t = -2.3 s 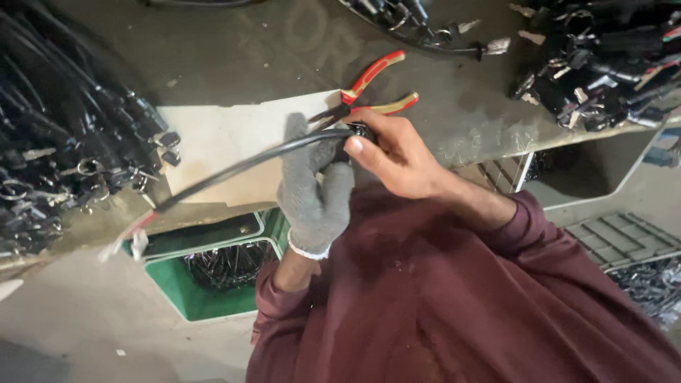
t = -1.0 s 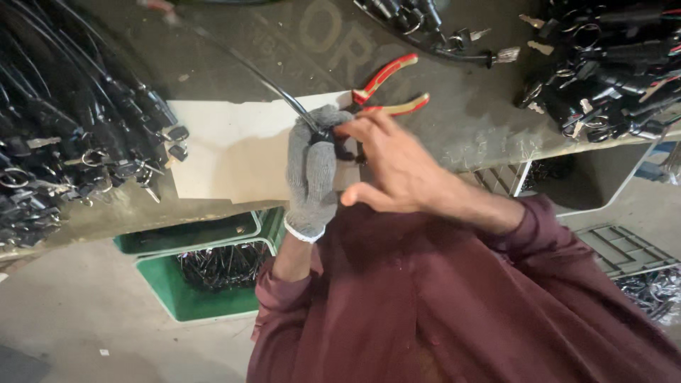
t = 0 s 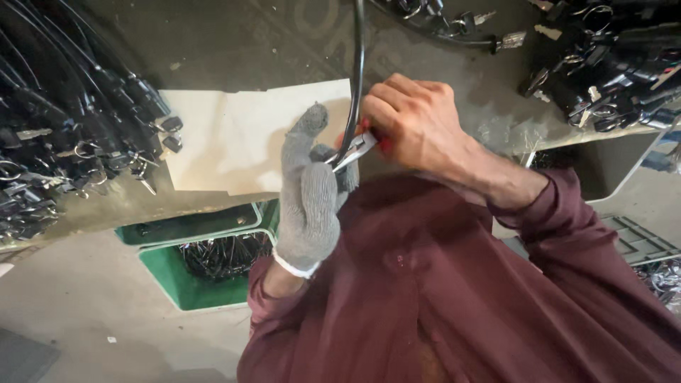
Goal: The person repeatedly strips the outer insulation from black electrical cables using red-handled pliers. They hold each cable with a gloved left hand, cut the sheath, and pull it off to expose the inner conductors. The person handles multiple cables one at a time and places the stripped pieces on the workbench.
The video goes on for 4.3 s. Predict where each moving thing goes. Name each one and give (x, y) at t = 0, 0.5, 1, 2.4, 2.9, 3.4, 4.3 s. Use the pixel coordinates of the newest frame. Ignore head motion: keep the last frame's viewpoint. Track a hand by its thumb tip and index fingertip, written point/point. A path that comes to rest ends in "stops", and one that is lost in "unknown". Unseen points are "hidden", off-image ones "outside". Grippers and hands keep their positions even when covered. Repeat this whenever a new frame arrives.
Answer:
red-handled pliers: (367, 140) (367, 145) (371, 148) (384, 92) stops
black cable with key switch: (353, 112) (333, 112) (354, 105) hidden hidden hidden hidden
left hand: (325, 164)/(316, 116) (362, 168)/(308, 127) (341, 150)/(308, 117) (286, 120)/(219, 74) (184, 43)/(244, 3) (367, 78)/(340, 30) (262, 204)/(314, 180)
right hand: (370, 136)/(374, 121) (367, 157)/(373, 129) (367, 162)/(376, 137) unknown

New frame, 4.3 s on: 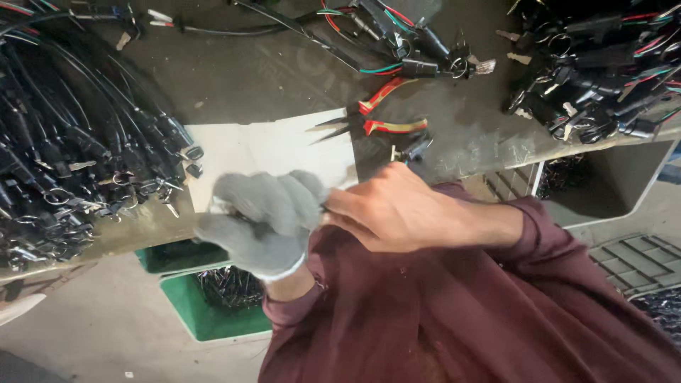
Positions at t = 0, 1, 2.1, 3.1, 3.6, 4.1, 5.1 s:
red-handled pliers: (367, 117) (367, 117) (367, 117) (367, 117) (369, 130) (369, 162) (356, 158)
black cable with key switch: (325, 204) (305, 135) (288, 145) (295, 128) (292, 117) (362, 133) (338, 129)
left hand: (262, 211)/(306, 192) (301, 162)/(324, 149) (355, 161)/(326, 129) (346, 174)/(352, 169) (320, 165)/(323, 153) (303, 198)/(315, 151) (346, 197)/(302, 146)
right hand: (337, 226)/(347, 210) (373, 107)/(341, 78) (369, 162)/(358, 143) (357, 182)/(345, 169) (363, 155)/(376, 103) (373, 167)/(355, 143) (367, 166)/(359, 144)

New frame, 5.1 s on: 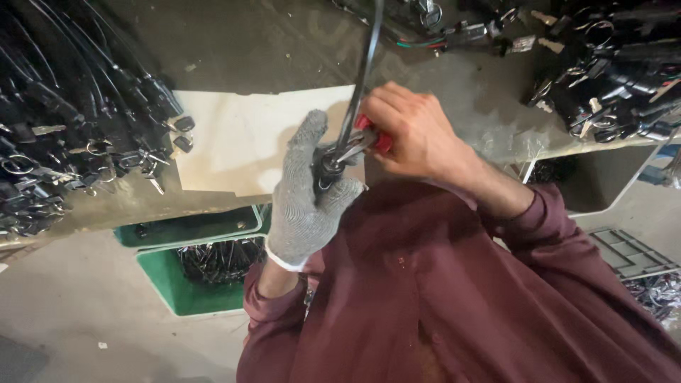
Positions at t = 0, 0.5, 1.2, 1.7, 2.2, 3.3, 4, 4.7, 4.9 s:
red-handled pliers: (368, 138) (375, 152) (366, 135) (358, 119) (379, 79) stops
black cable with key switch: (354, 104) (363, 102) (408, 138) (259, 127) hidden hidden hidden hidden hidden
black cable with key switch: hidden hidden hidden hidden hidden (323, 149) (433, 126) (289, 155) (297, 148)
left hand: (356, 180)/(313, 121) (357, 165)/(315, 133) (377, 211)/(363, 143) (275, 152)/(233, 111) (338, 121)/(319, 82) (329, 167)/(360, 137) (385, 161)/(395, 170) (350, 138)/(320, 113) (360, 144)/(331, 109)
right hand: (373, 147)/(368, 123) (377, 153)/(386, 133) (369, 157)/(367, 134) (343, 139)/(360, 95) unknown

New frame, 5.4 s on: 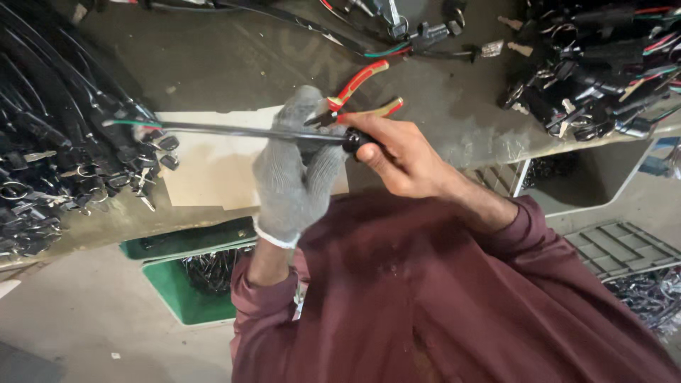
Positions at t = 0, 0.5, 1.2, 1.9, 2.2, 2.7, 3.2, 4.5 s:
red-handled pliers: (343, 106) (343, 106) (343, 106) (401, 85) (365, 141) (370, 144) (363, 153) (344, 118)
black cable with key switch: (277, 134) (275, 129) (308, 93) (333, 111) (353, 121) (365, 114) (345, 109) hidden
left hand: (341, 150)/(311, 110) (354, 158)/(354, 124) (343, 143)/(341, 119) (328, 166)/(333, 139) (360, 192)/(314, 122) (355, 183)/(324, 118) (348, 169)/(300, 134) (134, 149)/(34, 139)
right hand: (361, 149)/(348, 124) (356, 148)/(348, 148) (358, 139)/(351, 119) (391, 125)/(380, 104) (362, 147)/(343, 115) (343, 149)/(360, 127) (364, 157)/(373, 137) (337, 103)/(339, 59)

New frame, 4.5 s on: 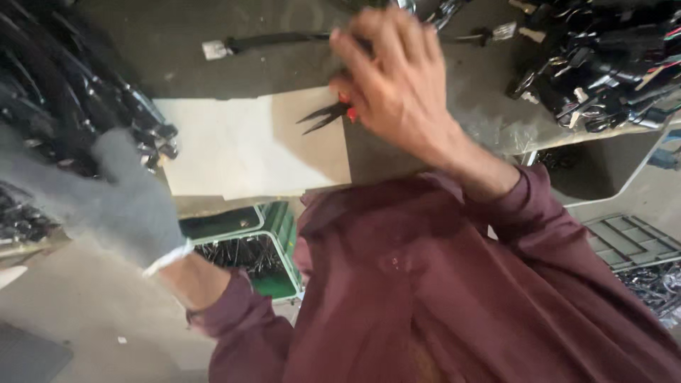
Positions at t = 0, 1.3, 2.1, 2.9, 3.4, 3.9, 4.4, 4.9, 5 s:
red-handled pliers: (346, 109) (357, 96) stops
black cable with key switch: (314, 36) (408, 150) (455, 199) (268, 129) (264, 139) (268, 145) (269, 138) (286, 195) (290, 150)
left hand: (130, 139)/(26, 128) (300, 206)/(315, 179) (439, 225)/(437, 216) (322, 135)/(300, 110) (317, 147)/(315, 130) (359, 155)/(340, 129) (349, 144)/(342, 100) (365, 191)/(364, 163) (361, 171)/(360, 159)
right hand: (338, 92)/(341, 47) (340, 199)/(352, 189) (648, 146)/(525, 220) (356, 150)/(352, 103) (366, 148)/(354, 118) (365, 152)/(355, 118) (360, 146)/(343, 138) (368, 180)/(374, 192) (370, 173)/(358, 179)

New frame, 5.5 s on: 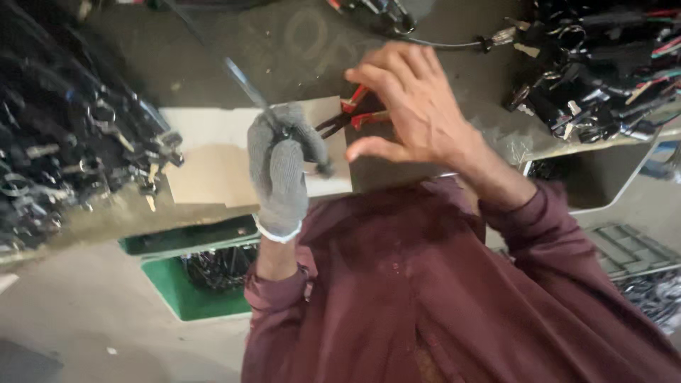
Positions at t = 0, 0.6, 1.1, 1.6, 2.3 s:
red-handled pliers: (353, 113) (367, 137) (374, 159) (361, 155) (364, 161)
black cable with key switch: (253, 94) (361, 117) (376, 122) (346, 118) (365, 102)
left hand: (290, 149)/(298, 119) (370, 194)/(334, 130) (360, 197)/(341, 131) (357, 175)/(308, 131) (328, 165)/(310, 127)
right hand: (352, 164)/(353, 94) (360, 147)/(356, 121) (353, 158)/(370, 138) (359, 167)/(361, 137) (357, 170)/(367, 146)

